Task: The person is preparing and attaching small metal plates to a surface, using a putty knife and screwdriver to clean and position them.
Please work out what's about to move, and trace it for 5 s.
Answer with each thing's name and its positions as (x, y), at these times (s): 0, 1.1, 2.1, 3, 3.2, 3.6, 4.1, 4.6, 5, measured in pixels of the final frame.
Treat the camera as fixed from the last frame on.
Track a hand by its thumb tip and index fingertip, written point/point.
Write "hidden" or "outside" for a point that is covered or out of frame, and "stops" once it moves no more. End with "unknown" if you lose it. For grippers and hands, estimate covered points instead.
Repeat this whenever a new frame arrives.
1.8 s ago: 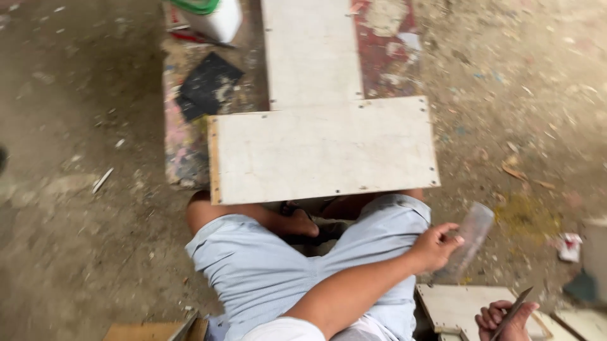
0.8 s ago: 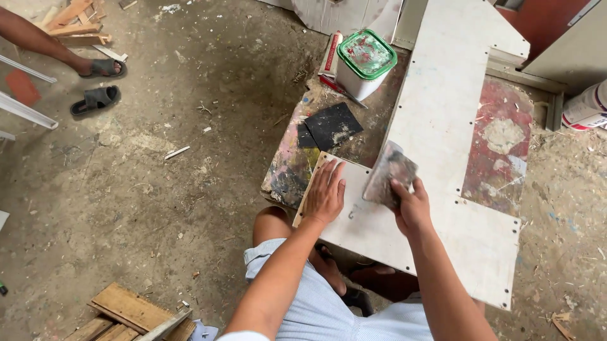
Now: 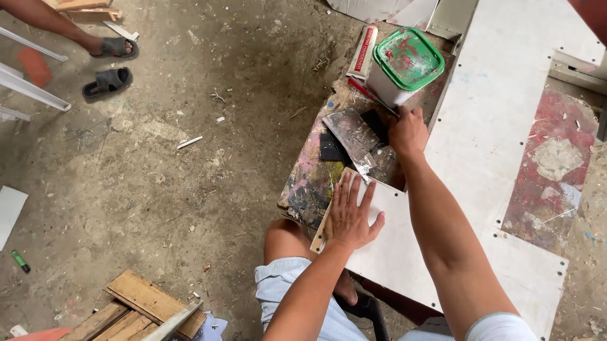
red-handled screwdriver: (373, 98) (533, 298) (444, 233) (375, 185) (362, 175) (351, 174) hidden hidden hidden
left hand: (384, 215)/(374, 182) (375, 215)/(355, 179) (352, 189)/(347, 189) (352, 187)/(342, 177) (351, 187)/(342, 177) (351, 188)/(344, 175) (348, 184)/(347, 182) (351, 180)/(347, 178) (350, 181)/(344, 177)
right hand: (390, 118)/(396, 110) (578, 324)/(578, 335) (441, 245)/(446, 233) (373, 188)/(374, 184) (366, 171)/(372, 171) (367, 154)/(367, 166) (340, 146)/(339, 149) (338, 155)/(352, 182) (342, 154)/(344, 183)

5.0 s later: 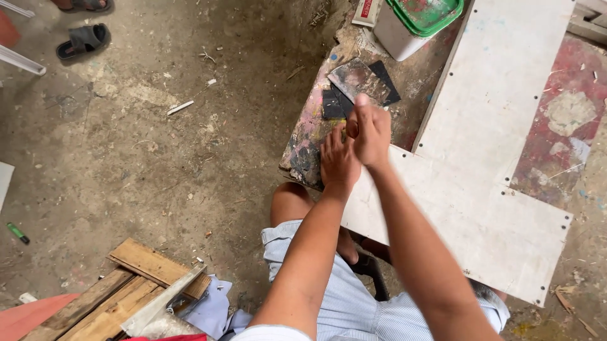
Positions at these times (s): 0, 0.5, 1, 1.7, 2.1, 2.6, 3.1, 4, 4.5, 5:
left hand: (355, 139)/(349, 135) (360, 137)/(351, 137) (369, 137)/(355, 128) (366, 137)/(357, 126) (356, 141)/(353, 130) (366, 137)/(357, 127) (357, 140)/(349, 126) (359, 136)/(354, 134) (358, 138)/(353, 133) (357, 141)/(352, 131)
right hand: (352, 103)/(353, 137) (357, 130)/(381, 133) (372, 132)/(390, 130) (359, 128)/(396, 131) (359, 136)/(363, 123) (385, 122)/(404, 131) (342, 127)/(370, 131) (363, 124)/(390, 130) (347, 122)/(380, 119) (367, 122)/(365, 126)

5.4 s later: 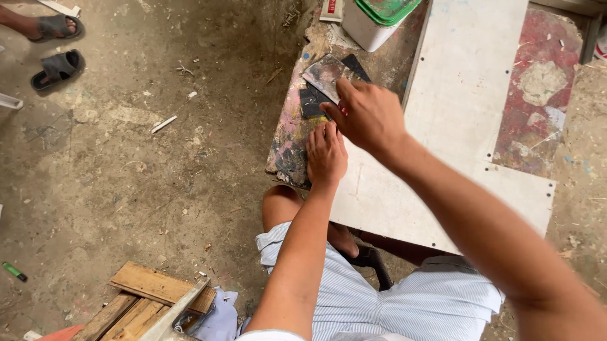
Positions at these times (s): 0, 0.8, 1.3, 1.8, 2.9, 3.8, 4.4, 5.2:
red-handled screwdriver: (342, 110) (340, 119) (338, 125) (335, 127) hidden hidden hidden hidden
right hand: (327, 106)/(342, 100) (347, 78)/(345, 110) (352, 79)/(347, 106) (348, 77)/(343, 106) (306, 93)/(324, 116) (306, 102)/(325, 123) (328, 80)/(327, 98) (342, 119)/(345, 121)

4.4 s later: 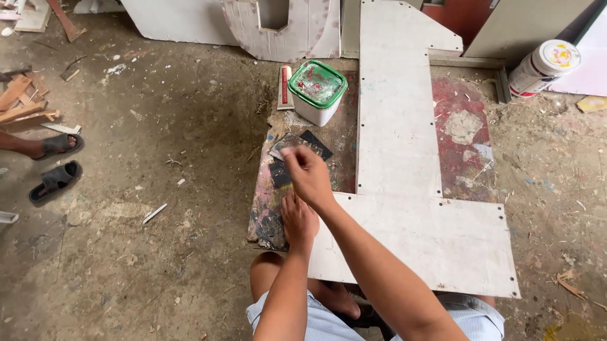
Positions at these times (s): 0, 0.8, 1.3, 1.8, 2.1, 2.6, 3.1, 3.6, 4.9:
red-handled screwdriver: hidden hidden hidden hidden (298, 189) (305, 187) (299, 182) (303, 182) (312, 186)
right hand: (281, 156)/(283, 169) (304, 182)/(307, 184) (310, 183)/(316, 179) (290, 186)/(301, 175) (295, 188)/(300, 181) (297, 187)/(320, 177) (284, 190)/(304, 179) (291, 188)/(300, 173) (311, 183)/(309, 176)

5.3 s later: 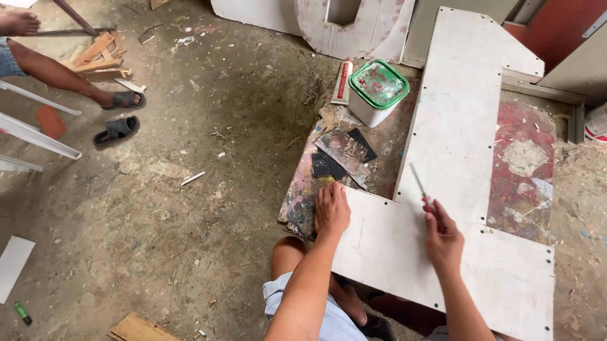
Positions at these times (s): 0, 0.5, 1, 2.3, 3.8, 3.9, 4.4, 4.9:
wide rectangular metal scraper plate: (342, 150) (342, 150) (342, 150) (342, 150) (363, 147) (382, 166) (379, 228) (383, 196)
red-handled screwdriver: (426, 197) (416, 207) (421, 203) (342, 182) (362, 170) stops
left hand: (341, 191)/(340, 191) (344, 190)/(341, 190) (346, 196)/(335, 186) (348, 197)/(334, 187) (339, 194)/(334, 193) (339, 195)/(335, 194) (331, 206)/(330, 202) (335, 209)/(329, 206)
right hand: (426, 213)/(434, 201) (418, 219)/(423, 206) (431, 205)/(432, 205) (349, 184)/(342, 178) (369, 146)/(376, 134) (388, 167)/(398, 149) (368, 216)/(380, 200) (354, 196)/(361, 181)

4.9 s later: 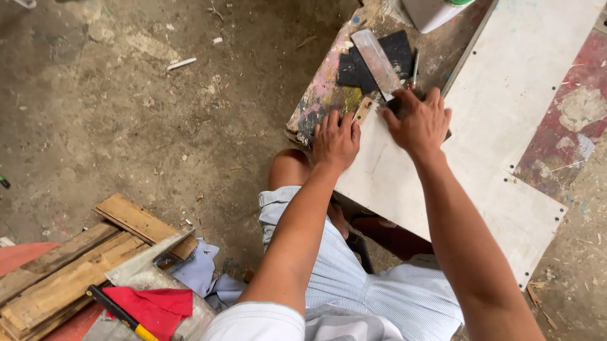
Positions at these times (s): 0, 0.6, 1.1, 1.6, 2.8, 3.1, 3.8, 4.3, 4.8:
wide rectangular metal scraper plate: (417, 118) (412, 103) (396, 138) (580, 54) (447, 158) (410, 125) (411, 105) (396, 133) (400, 139)
right hand: (384, 112)/(396, 96) (373, 103)/(382, 87) (374, 110)/(388, 102) (573, 2)/outside (425, 128)/(439, 116) (381, 107)/(392, 95) (376, 107)/(383, 95) (375, 108)/(388, 104) (389, 118)/(400, 109)

